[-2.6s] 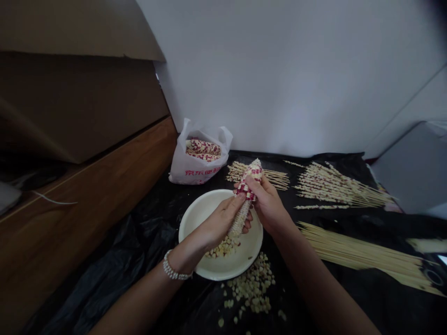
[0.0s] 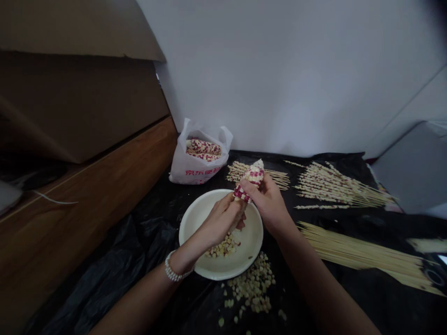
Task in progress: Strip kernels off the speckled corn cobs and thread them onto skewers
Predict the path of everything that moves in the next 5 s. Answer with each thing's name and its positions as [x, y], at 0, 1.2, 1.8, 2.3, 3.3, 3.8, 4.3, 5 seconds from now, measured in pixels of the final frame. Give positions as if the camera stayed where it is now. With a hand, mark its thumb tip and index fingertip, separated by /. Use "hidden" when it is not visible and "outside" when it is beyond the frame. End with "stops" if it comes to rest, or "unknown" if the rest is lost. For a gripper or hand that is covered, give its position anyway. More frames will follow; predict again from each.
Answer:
red and white speckled corn cob: [244, 193] [239, 182] [239, 189] [236, 194] stops
left hand: [241, 201]/[244, 209] [231, 180]/[232, 189] [237, 188]/[241, 209] [239, 204]/[233, 205] [240, 186]/[237, 201] [241, 187]/[238, 202] unknown
right hand: [242, 180]/[247, 178] [252, 187]/[247, 177] [242, 209]/[239, 185] [236, 216]/[236, 199] [237, 212]/[238, 199] [238, 212]/[239, 199] [236, 213]/[236, 197] [238, 212]/[236, 197]

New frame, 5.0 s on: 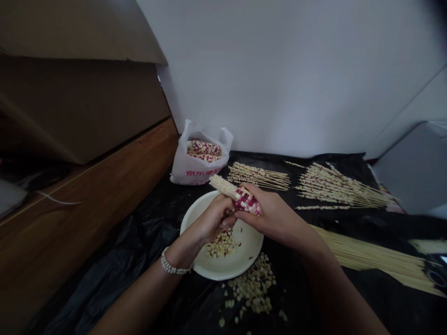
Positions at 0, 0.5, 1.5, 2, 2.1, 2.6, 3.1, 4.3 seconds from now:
left hand: [239, 208]/[232, 208] [239, 186]/[238, 204] [240, 188]/[237, 202] [237, 186]/[239, 201] [239, 188]/[238, 200] [237, 187]/[238, 203] [238, 188]/[237, 202] [233, 186]/[233, 201]
right hand: [238, 213]/[236, 197] [238, 213]/[239, 198] [238, 213]/[239, 200] [236, 214]/[237, 198] [236, 214]/[237, 199] [237, 213]/[238, 199] [237, 215]/[238, 198] [236, 213]/[235, 186]

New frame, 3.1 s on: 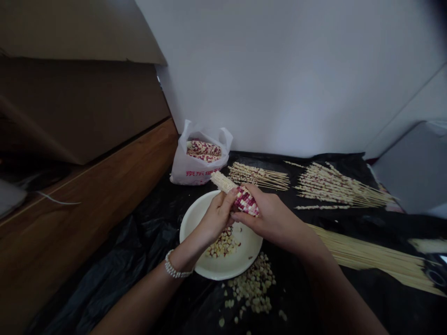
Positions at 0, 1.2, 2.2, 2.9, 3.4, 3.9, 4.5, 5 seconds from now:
red and white speckled corn cob: [237, 194] [234, 194] [234, 191] [229, 192] [231, 194] [234, 190] [227, 192] [238, 187]
left hand: [237, 188]/[236, 202] [233, 186]/[233, 201] [237, 199]/[228, 206] [228, 181]/[229, 201] [231, 201]/[230, 209] [234, 198]/[233, 206] [231, 200]/[223, 206] [238, 192]/[233, 198]
right hand: [236, 215]/[237, 198] [236, 213]/[235, 187] [237, 207]/[234, 182] [238, 206]/[234, 181] [249, 202]/[235, 184] [248, 202]/[239, 180] [246, 202]/[233, 182] [245, 205]/[240, 188]

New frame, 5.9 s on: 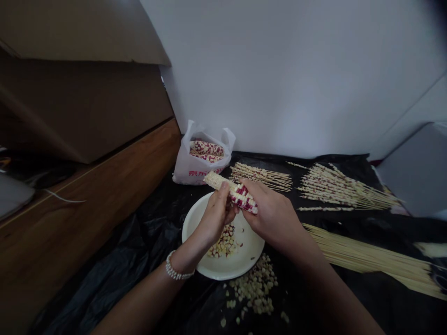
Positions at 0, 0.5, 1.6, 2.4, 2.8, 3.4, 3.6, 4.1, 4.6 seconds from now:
left hand: [231, 181]/[231, 202] [233, 185]/[238, 205] [239, 187]/[239, 206] [235, 191]/[238, 205] [235, 184]/[237, 201] [234, 183]/[234, 199] [238, 185]/[237, 195] stops
right hand: [246, 206]/[239, 181] [249, 205]/[240, 182] [252, 206]/[243, 190] [254, 205]/[244, 187] [251, 207]/[245, 197] [245, 208]/[244, 201] [245, 209]/[243, 200] [247, 208]/[242, 197] [249, 209]/[241, 192]

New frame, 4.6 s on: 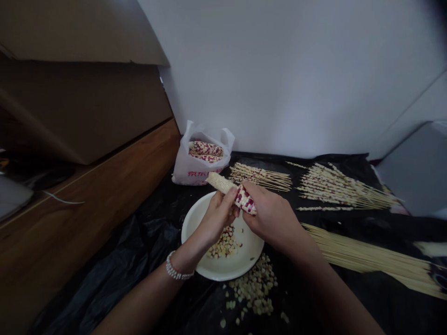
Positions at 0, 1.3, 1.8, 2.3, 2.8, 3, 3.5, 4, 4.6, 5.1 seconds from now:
left hand: [236, 185]/[235, 197] [233, 191]/[235, 206] [240, 190]/[237, 196] [235, 186]/[234, 205] [235, 198]/[240, 210] [235, 200]/[239, 212] [235, 201]/[238, 207] [235, 206]/[235, 208] [235, 187]/[235, 200] [227, 183]/[233, 201]
right hand: [248, 209]/[240, 192] [250, 209]/[237, 189] [251, 210]/[239, 193] [252, 211]/[239, 192] [255, 209]/[243, 191] [256, 208]/[243, 191] [253, 205]/[240, 186] [251, 203]/[238, 182] [245, 207]/[238, 191] [245, 209]/[237, 190]

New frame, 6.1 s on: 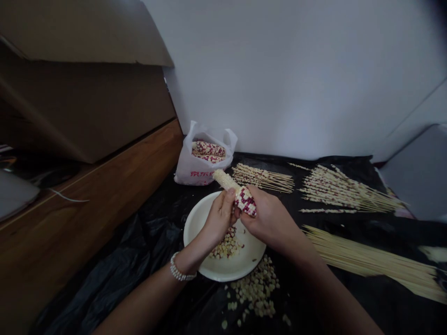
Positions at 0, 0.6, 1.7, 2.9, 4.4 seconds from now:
left hand: [238, 186]/[237, 201] [237, 186]/[236, 202] [231, 184]/[239, 197] [229, 185]/[238, 202] [238, 187]/[239, 203]
right hand: [244, 210]/[244, 204] [246, 211]/[243, 205] [246, 214]/[243, 207] [247, 214]/[239, 192] [245, 214]/[243, 206]

